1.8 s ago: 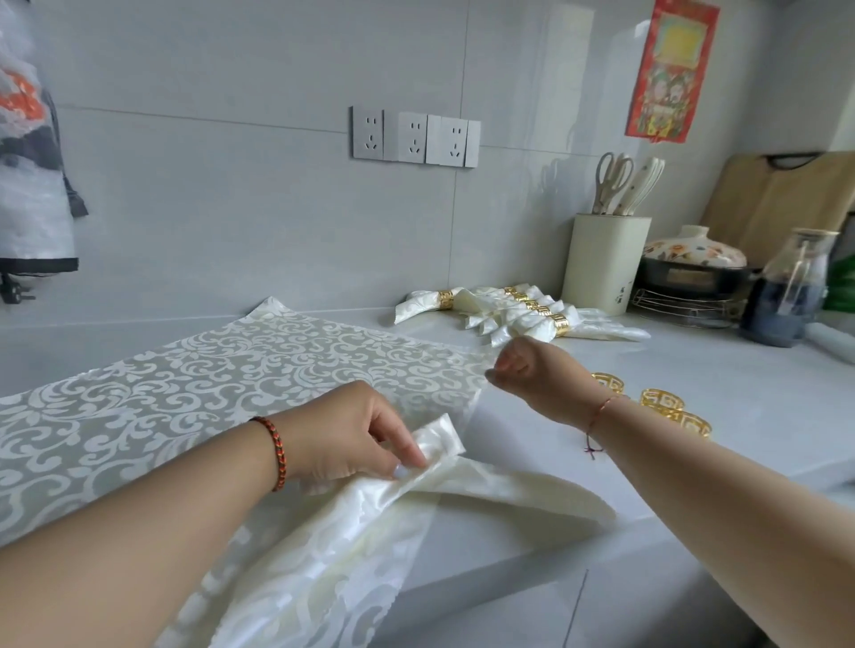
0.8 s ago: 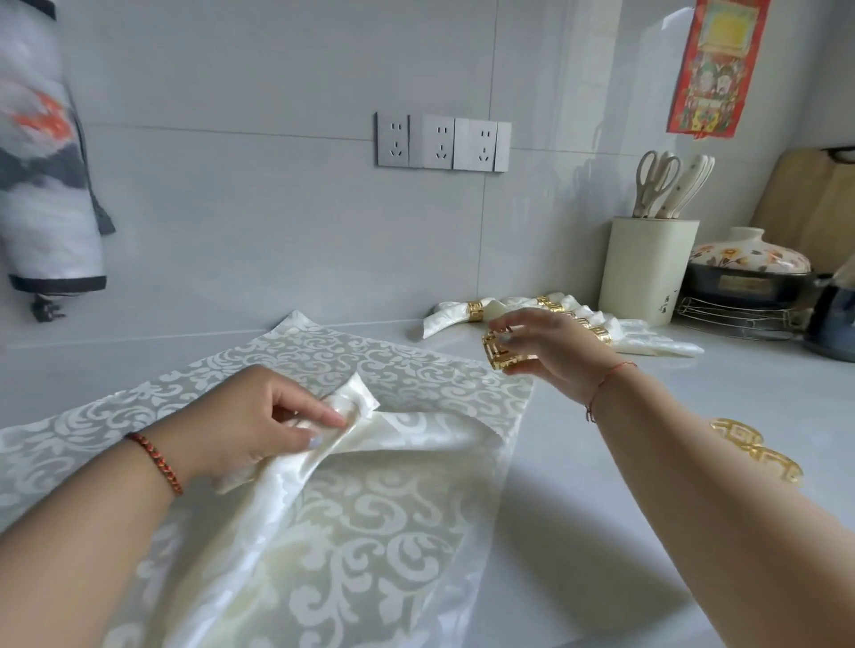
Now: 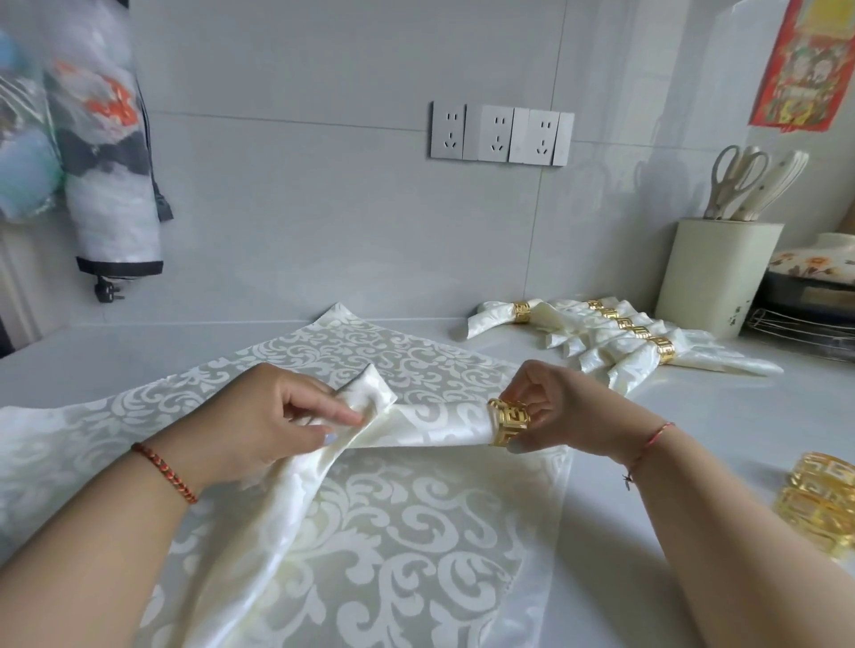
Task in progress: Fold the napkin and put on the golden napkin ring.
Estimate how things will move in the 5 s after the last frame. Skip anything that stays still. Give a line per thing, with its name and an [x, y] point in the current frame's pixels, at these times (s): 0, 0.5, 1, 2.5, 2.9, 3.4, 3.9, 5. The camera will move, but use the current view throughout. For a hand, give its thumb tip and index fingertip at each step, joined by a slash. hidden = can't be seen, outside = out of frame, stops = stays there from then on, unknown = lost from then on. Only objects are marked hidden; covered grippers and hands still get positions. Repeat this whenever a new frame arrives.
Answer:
white damask napkin: [334, 438] [344, 468] [348, 491] [359, 495] [358, 492] [347, 491] [361, 479] [360, 474]
golden napkin ring: [508, 422] [471, 452] [438, 443] [408, 450] [402, 455] [372, 466] [395, 460] [396, 459]
left hand: [337, 436]/[364, 416] [365, 459]/[394, 442] [376, 473]/[421, 448] [381, 482]/[375, 466] [420, 453]/[413, 436] [399, 464]/[388, 456] [382, 429]/[365, 448] [374, 463]/[363, 422]
right hand: [508, 453]/[507, 404] [475, 485]/[469, 428] [436, 471]/[453, 433] [429, 427]/[436, 445] [422, 422]/[431, 446] [438, 417]/[453, 438] [432, 429]/[449, 427] [432, 458]/[435, 414]

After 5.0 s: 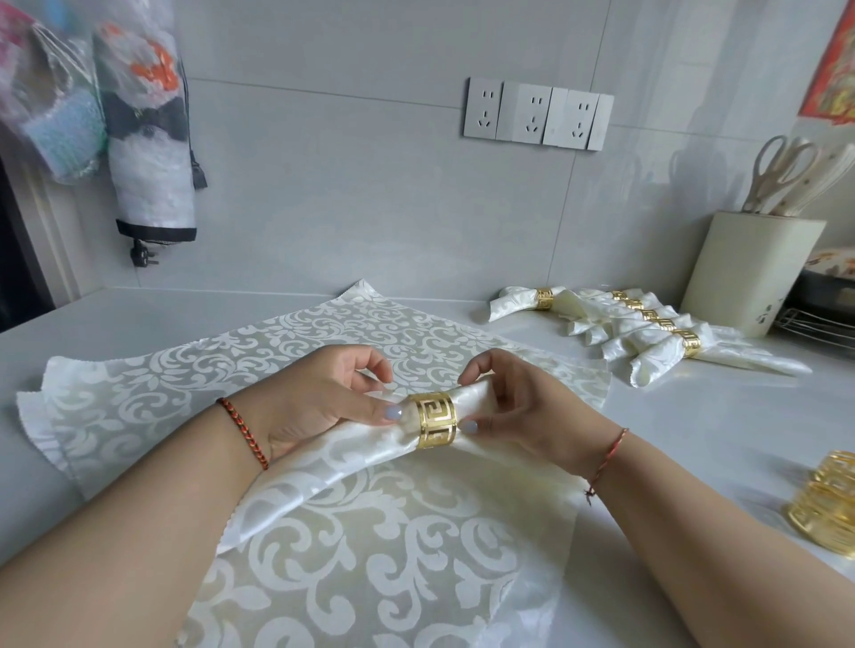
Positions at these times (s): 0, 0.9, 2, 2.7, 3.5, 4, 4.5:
white damask napkin: [401, 430] [475, 339] [536, 303] stops
golden napkin ring: [434, 420] [506, 331] [551, 296] [551, 297] [551, 306] stops
white damask napkin: [294, 361] [294, 361] [294, 361] [294, 361] [294, 361] [294, 361] [327, 530]
left hand: [404, 427]/[394, 390] [454, 335]/[431, 328] [517, 296]/[508, 292] [511, 293]/[512, 299] [405, 403]/[401, 394] [374, 536]/[391, 473] [373, 556]/[401, 495]
right hand: [458, 429]/[463, 386] [533, 318]/[546, 304] [586, 294]/[578, 293] [590, 293]/[577, 298] [475, 392]/[480, 404] [427, 549]/[414, 484] outside/[384, 623]

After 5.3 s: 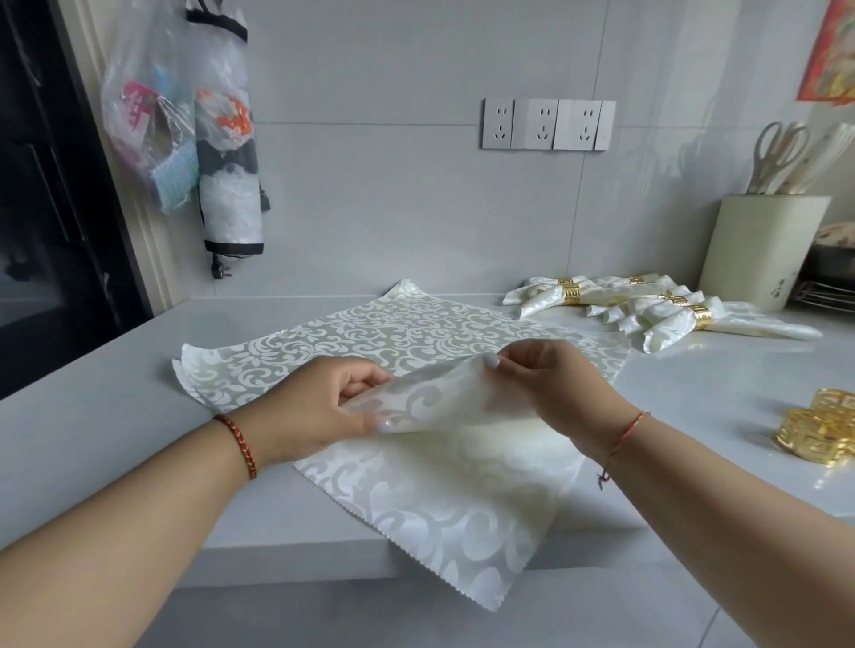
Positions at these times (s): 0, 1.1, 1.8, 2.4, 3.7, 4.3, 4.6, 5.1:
white damask napkin: [427, 387] [419, 437] [414, 423] [424, 422] [424, 425] [425, 424] [426, 429] [426, 431]
left hand: [396, 424]/[401, 394] [384, 356]/[368, 368] [385, 336]/[370, 335] [402, 332]/[390, 329] [412, 338]/[402, 333] [404, 337]/[390, 335] [411, 347]/[403, 339] [398, 350]/[397, 340]
right hand: [480, 355]/[504, 388] [458, 335]/[476, 347] [443, 322]/[453, 326] [442, 326]/[443, 322] [427, 335]/[437, 333] [434, 338]/[434, 341] [429, 346]/[429, 335] [441, 344]/[440, 334]

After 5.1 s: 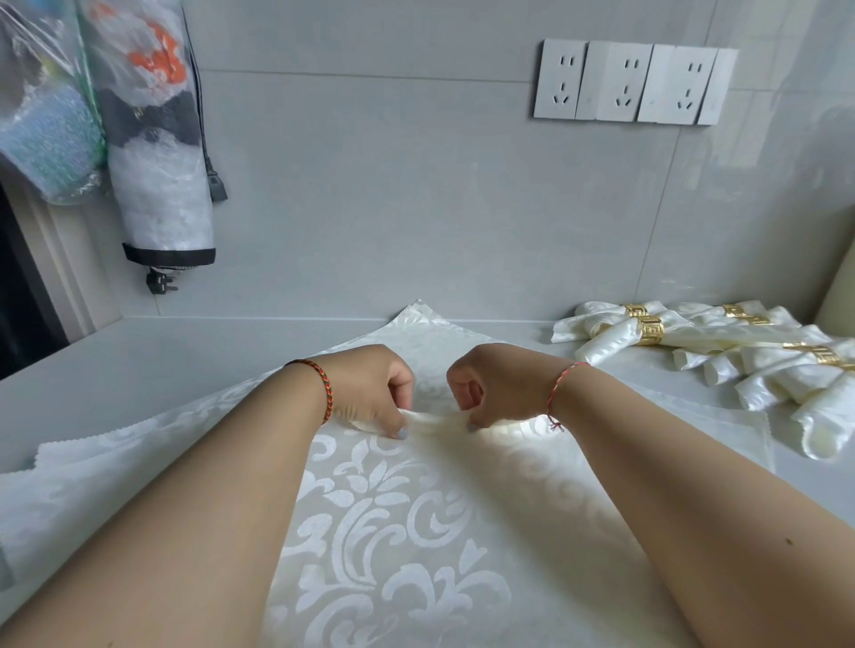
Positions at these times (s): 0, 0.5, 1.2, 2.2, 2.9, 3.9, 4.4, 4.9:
white damask napkin: [438, 514] [442, 515] [440, 515] [443, 542] [448, 564] [454, 593] [455, 595] [464, 632]
left hand: [403, 434]/[402, 422] [418, 445]/[402, 438] [403, 460]/[392, 439] [396, 484]/[383, 471] [396, 516]/[383, 504] [380, 553]/[379, 555] [367, 571]/[369, 562] [375, 604]/[352, 630]
right hand: [471, 423]/[471, 412] [469, 444]/[476, 435] [484, 445]/[477, 431] [498, 474]/[494, 453] [509, 510]/[508, 487] [527, 542]/[522, 521] [549, 539]/[531, 530] [544, 596]/[558, 579]

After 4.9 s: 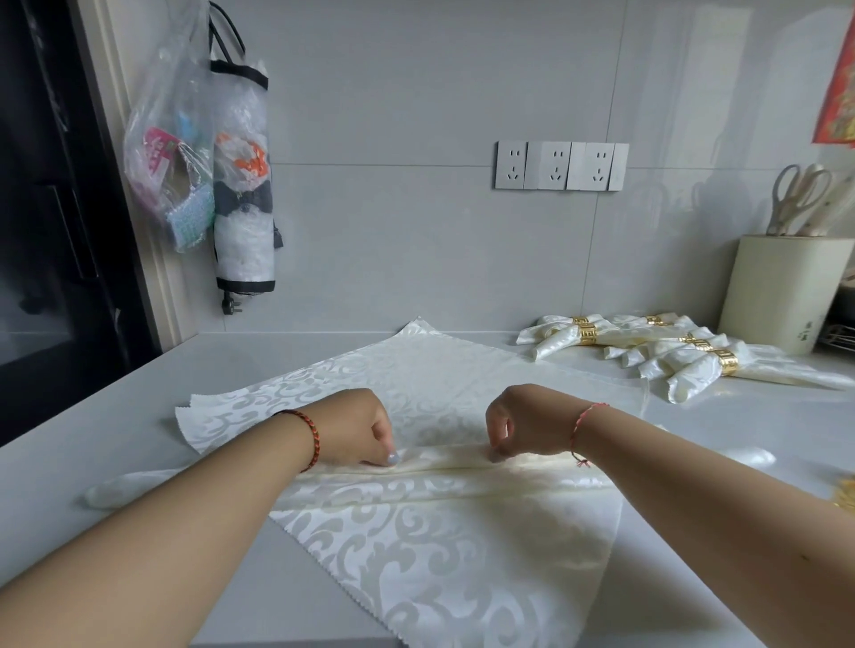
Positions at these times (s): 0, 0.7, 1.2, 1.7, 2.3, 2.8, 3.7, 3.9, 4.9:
white damask napkin: [444, 470] [443, 476] [449, 490] [447, 494] [375, 495] [375, 502] [375, 511] [414, 502] [499, 498]
left hand: [397, 457]/[386, 464] [381, 470]/[399, 476] [393, 500]/[426, 472] [410, 506]/[430, 495] [344, 492]/[331, 490] [354, 504]/[340, 485] [324, 506]/[323, 506] [373, 461]/[361, 471] [465, 466]/[432, 482]
right hand: [487, 455]/[495, 447] [500, 455]/[490, 456] [510, 492]/[462, 449] [476, 487]/[458, 481] [404, 474]/[443, 485] [420, 484]/[387, 486] [396, 486]/[366, 512] [375, 462]/[399, 487] [469, 468]/[507, 480]

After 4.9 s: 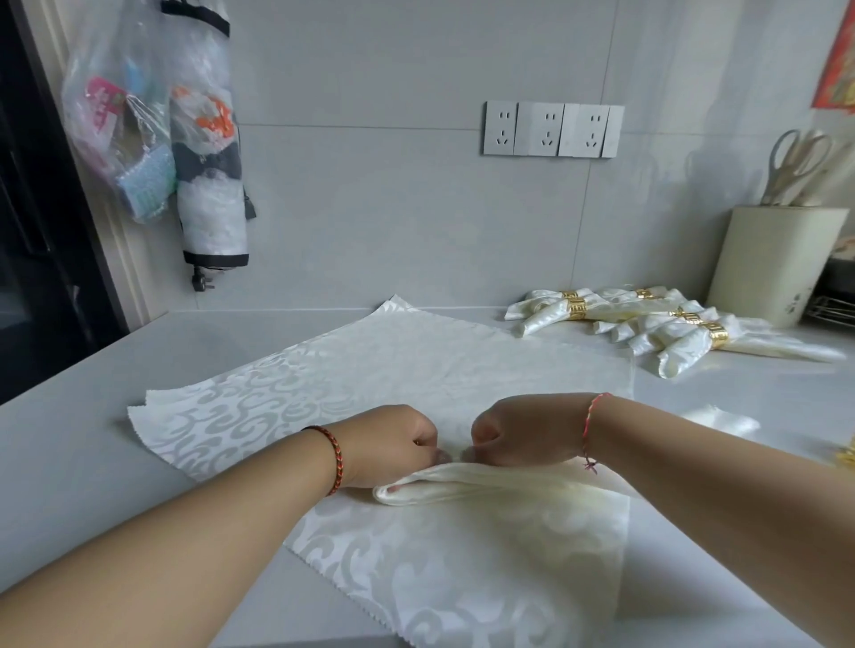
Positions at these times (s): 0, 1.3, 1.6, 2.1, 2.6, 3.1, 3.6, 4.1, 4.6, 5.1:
white damask napkin: [488, 481] [528, 481] [538, 481] [539, 479] [534, 491] [477, 482] [470, 490] [471, 493] [521, 489] [578, 471]
left hand: [452, 448]/[417, 466] [444, 541]/[467, 504] [450, 550]/[466, 506] [442, 551]/[465, 504] [446, 477]/[444, 511] [464, 444]/[403, 473] [471, 484]/[457, 454] [463, 494]/[467, 467] [519, 480]/[556, 476] [555, 460]/[607, 455]
right hand: [457, 451]/[496, 462] [529, 441]/[550, 446] [536, 466]/[559, 458] [560, 437]/[557, 444] [557, 469]/[556, 464] [494, 450]/[512, 459] [482, 457]/[511, 456] [482, 486]/[486, 474] [539, 469]/[543, 462] [811, 424]/[843, 427]

